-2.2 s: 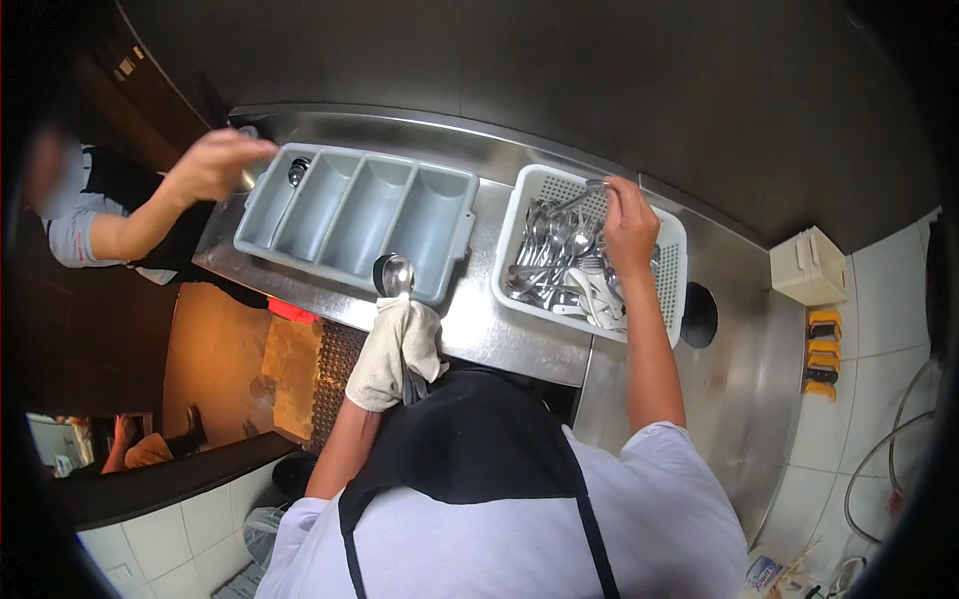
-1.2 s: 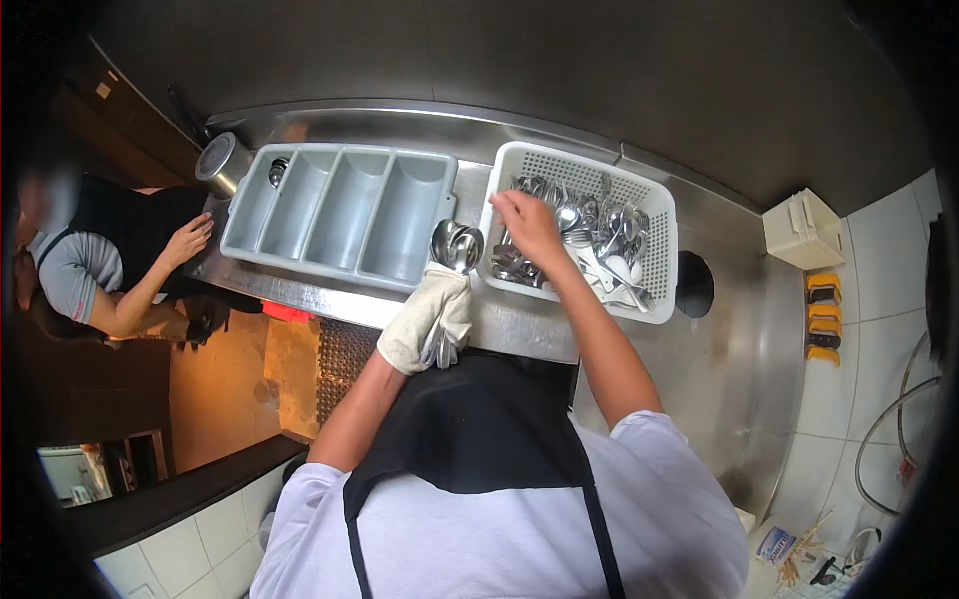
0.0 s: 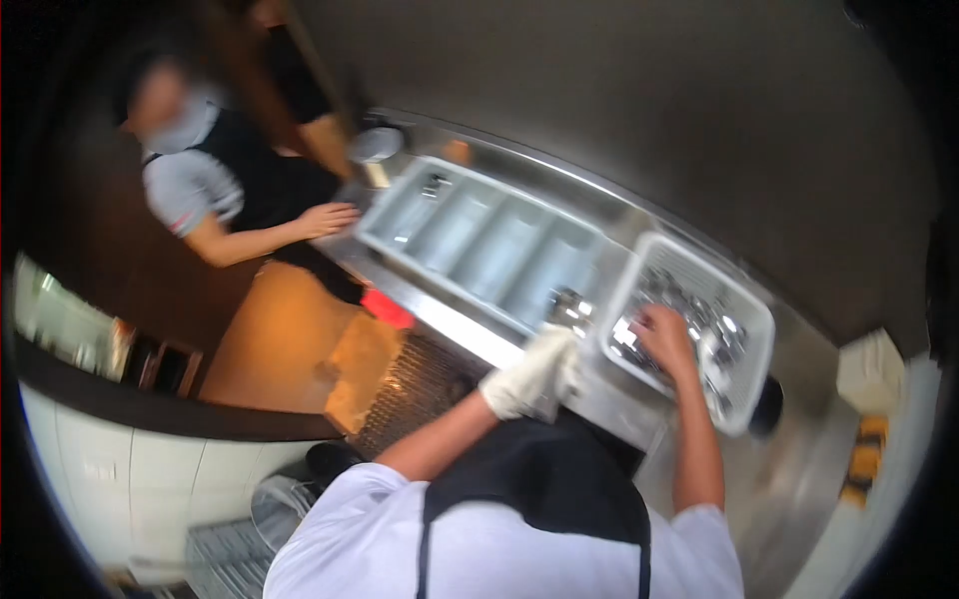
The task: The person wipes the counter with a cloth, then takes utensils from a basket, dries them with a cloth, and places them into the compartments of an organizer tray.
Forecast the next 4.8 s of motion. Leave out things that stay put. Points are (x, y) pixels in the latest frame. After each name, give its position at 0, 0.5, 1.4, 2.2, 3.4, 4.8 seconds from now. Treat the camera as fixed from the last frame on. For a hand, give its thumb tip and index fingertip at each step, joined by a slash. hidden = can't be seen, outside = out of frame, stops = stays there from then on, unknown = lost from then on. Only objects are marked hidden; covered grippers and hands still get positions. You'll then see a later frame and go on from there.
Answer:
off-white drying cloth: (530, 377) (537, 370) (519, 374) (504, 380) (562, 369) (554, 374)
bunch of metal spoons: (562, 332) (565, 337) (539, 328) (525, 335) (586, 341) (581, 346)
left hand: (571, 338)/(570, 355) (578, 344)/(581, 356) (549, 353)/(539, 363) (547, 348)/(539, 371) (593, 345)/(589, 353) (582, 340)/(583, 357)
right hand: (634, 331)/(642, 324) (743, 313)/(741, 305) (690, 316)/(694, 304) (699, 317)/(705, 308) (653, 310)/(653, 299) (621, 357)/(625, 344)

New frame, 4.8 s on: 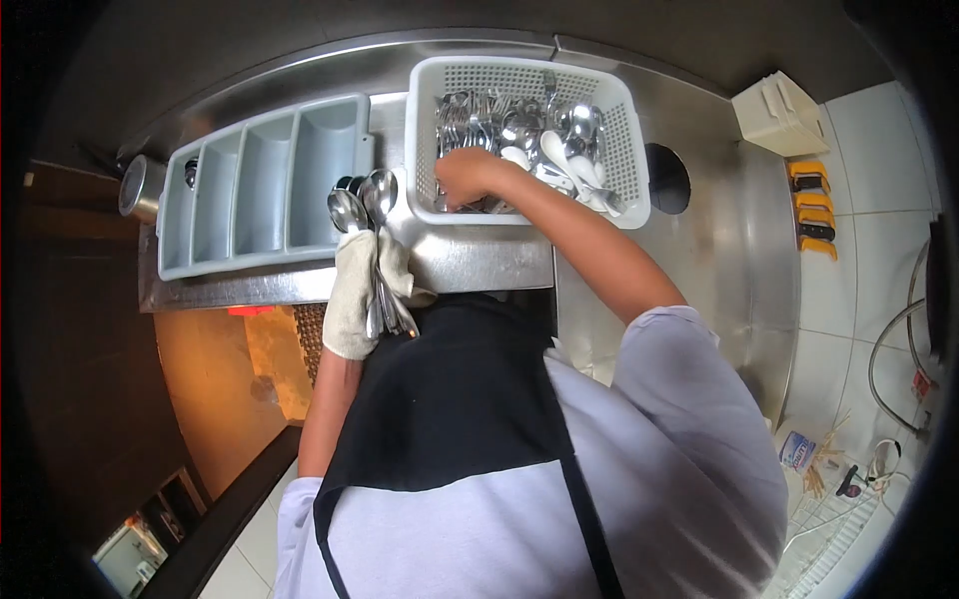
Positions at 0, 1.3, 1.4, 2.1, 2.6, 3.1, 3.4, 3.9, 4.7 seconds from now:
off-white drying cloth: (360, 292) (370, 274) (367, 278) (347, 292) (344, 297) (341, 297) (336, 301) (318, 296) (349, 254)
bunch of metal spoons: (370, 240) (395, 229) (388, 226) (350, 243) (341, 251) (345, 246) (337, 249) (317, 244) (376, 201)
metal spoon: hidden hidden hidden hidden hidden hidden (449, 144) (445, 141) (399, 173)
left hand: (366, 233)/(381, 250) (358, 203)/(404, 210) (357, 210)/(398, 215) (360, 247)/(360, 237) (351, 258)/(349, 244) (354, 258)/(354, 249) (352, 255)/(349, 254) (329, 246)/(325, 249) (368, 208)/(377, 201)
right hand: (455, 208)/(453, 191) (379, 164)/(404, 181) (363, 180)/(395, 198) (471, 194)/(484, 194) (526, 188)/(541, 183) (487, 102)/(489, 91) (457, 125)/(460, 108) (458, 117)/(449, 104) (422, 90)/(421, 86)

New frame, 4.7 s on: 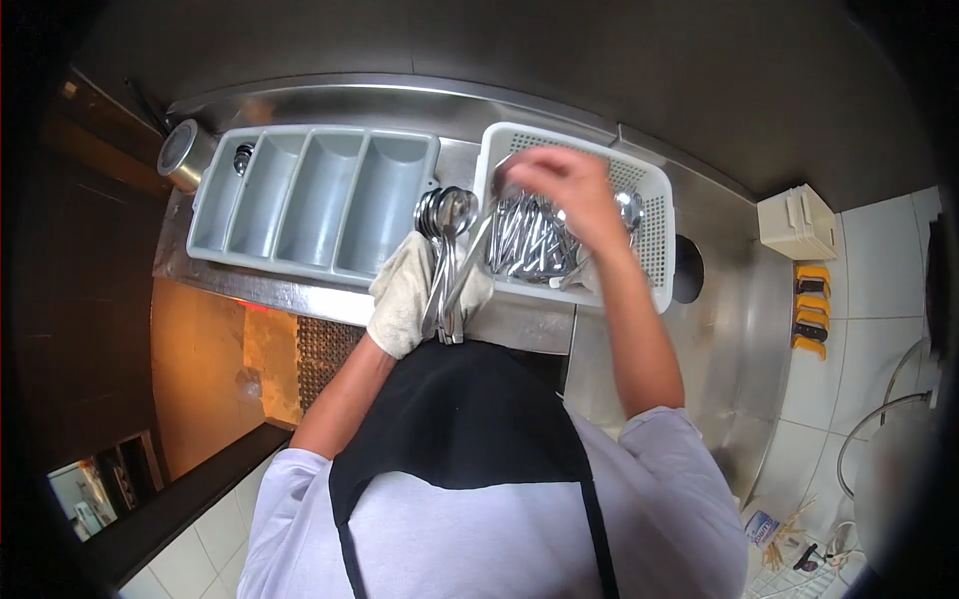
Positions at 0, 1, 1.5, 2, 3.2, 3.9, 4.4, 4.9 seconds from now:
off-white drying cloth: (409, 297) (389, 313) (421, 292) (402, 305) (395, 305) (392, 321) (388, 321) (395, 317)
bunch of metal spoons: (445, 255) (412, 263) (458, 252) (434, 260) (419, 258) (413, 270) (406, 270) (420, 268)
metal spoon: hidden (551, 179) (544, 218) hidden hidden hidden hidden hidden
metal spoon: hidden hidden hidden hidden (545, 205) (518, 202) hidden hidden
left hand: (437, 259)/(444, 253) (425, 275)/(424, 298) (448, 248)/(459, 260) (447, 279)/(448, 283) (428, 272)/(432, 280) (424, 283)/(422, 280) (418, 283)/(416, 282) (427, 285)/(423, 286)
right hand: (519, 171)/(515, 164) (586, 153)/(590, 148) (598, 157)/(595, 146) (520, 165)/(521, 152) (567, 179)/(561, 166) (557, 181)/(542, 158) (560, 191)/(551, 184) (568, 197)/(561, 192)

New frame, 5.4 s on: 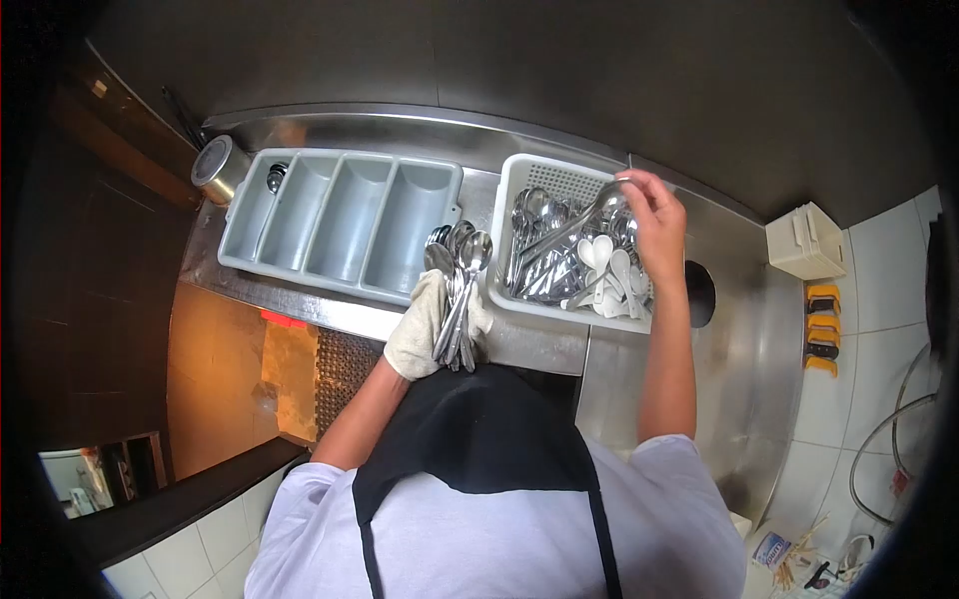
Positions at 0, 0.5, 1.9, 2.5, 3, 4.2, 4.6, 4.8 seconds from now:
off-white drying cloth: (424, 326) (436, 336) (233, 387) (242, 326) (262, 308) stops
bunch of metal spoons: (458, 285) (472, 288) (126, 390) (232, 301) (240, 298) stops
metal spoon: hidden hidden hidden hidden hidden (279, 290) (294, 234) hidden
left hand: (449, 278)/(462, 294) (476, 314)/(492, 296) (125, 390)/(132, 379) (249, 341)/(253, 335) (254, 335)/(259, 330) (254, 324)/(257, 333) (255, 311)/(258, 320) (259, 318)/(258, 330)
right hand: (626, 188)/(621, 178) (506, 238)/(510, 218) (391, 290)/(376, 274) (228, 287)/(228, 277) (283, 271)/(277, 248) (282, 231)/(294, 226) (293, 236)/(281, 252) (270, 279)/(272, 267)

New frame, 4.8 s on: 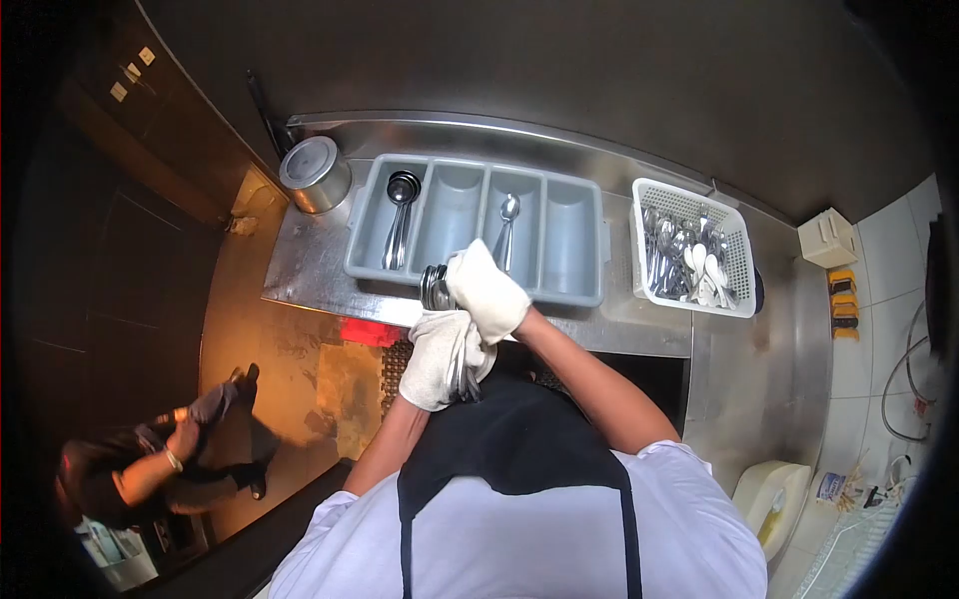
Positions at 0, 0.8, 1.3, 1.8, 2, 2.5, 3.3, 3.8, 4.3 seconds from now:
off-white drying cloth: (463, 323) (462, 310) (464, 314) (465, 308) (452, 322) (451, 324) (463, 320) (460, 322) (487, 309)
bunch of metal spoons: (447, 314) (438, 303) (439, 303) (441, 303) (440, 305) (439, 313) (446, 306) (450, 305) (433, 294)
metal spoon: hidden hidden hidden (482, 287) (475, 243) hidden hidden hidden hidden
left hand: (473, 329)/(471, 343) (461, 338)/(469, 328) (464, 332)/(457, 333) (463, 325)/(460, 338) (466, 321)/(465, 336) (474, 336)/(475, 335) (455, 344)/(457, 340) (470, 331)/(466, 335) (442, 308)/(438, 321)
right hand: (460, 289)/(458, 277) (495, 231)/(490, 225) (487, 238)/(477, 249) (505, 216)/(487, 219) (476, 260)/(459, 266) (454, 283)/(448, 277) (488, 247)/(469, 254) (486, 262)/(474, 261) (559, 258)/(521, 239)

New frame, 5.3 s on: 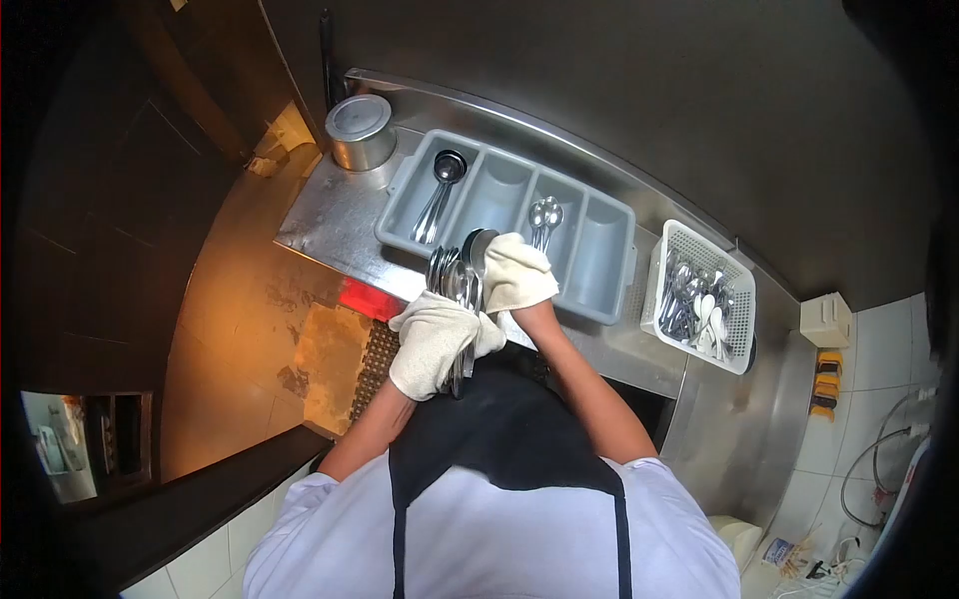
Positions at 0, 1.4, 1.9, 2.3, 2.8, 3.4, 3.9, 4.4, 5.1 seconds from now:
off-white drying cloth: (472, 314) (445, 327) (466, 300) (469, 300) (443, 317) (466, 314) (481, 313) (474, 314) (487, 311)
bunch of metal spoons: (456, 297) (436, 288) (451, 291) (444, 291) (430, 299) (449, 291) (479, 291) stops
metal spoon: hidden (466, 250) (492, 204) (492, 204) (492, 204) hidden hidden hidden hidden
metal spoon: hidden hidden hidden hidden (481, 225) (493, 209) stops
metal spoon: hidden hidden hidden hidden hidden hidden (494, 282) (492, 318) hidden
left hand: (425, 315)/(410, 317) (453, 332)/(453, 326) (428, 312)/(416, 307) (457, 329)/(455, 340) (438, 326)/(439, 335) (454, 330)/(453, 334) (495, 320)/(489, 330) (491, 325)/(488, 322) (495, 319)/(486, 333)
right hand: (495, 272)/(490, 254) (472, 256)/(461, 261) (503, 232)/(494, 226) (517, 227)/(508, 225) (470, 241)/(460, 247) (508, 261)/(495, 260) (522, 259)/(504, 261) (523, 257)/(514, 263) (529, 248)/(511, 251)

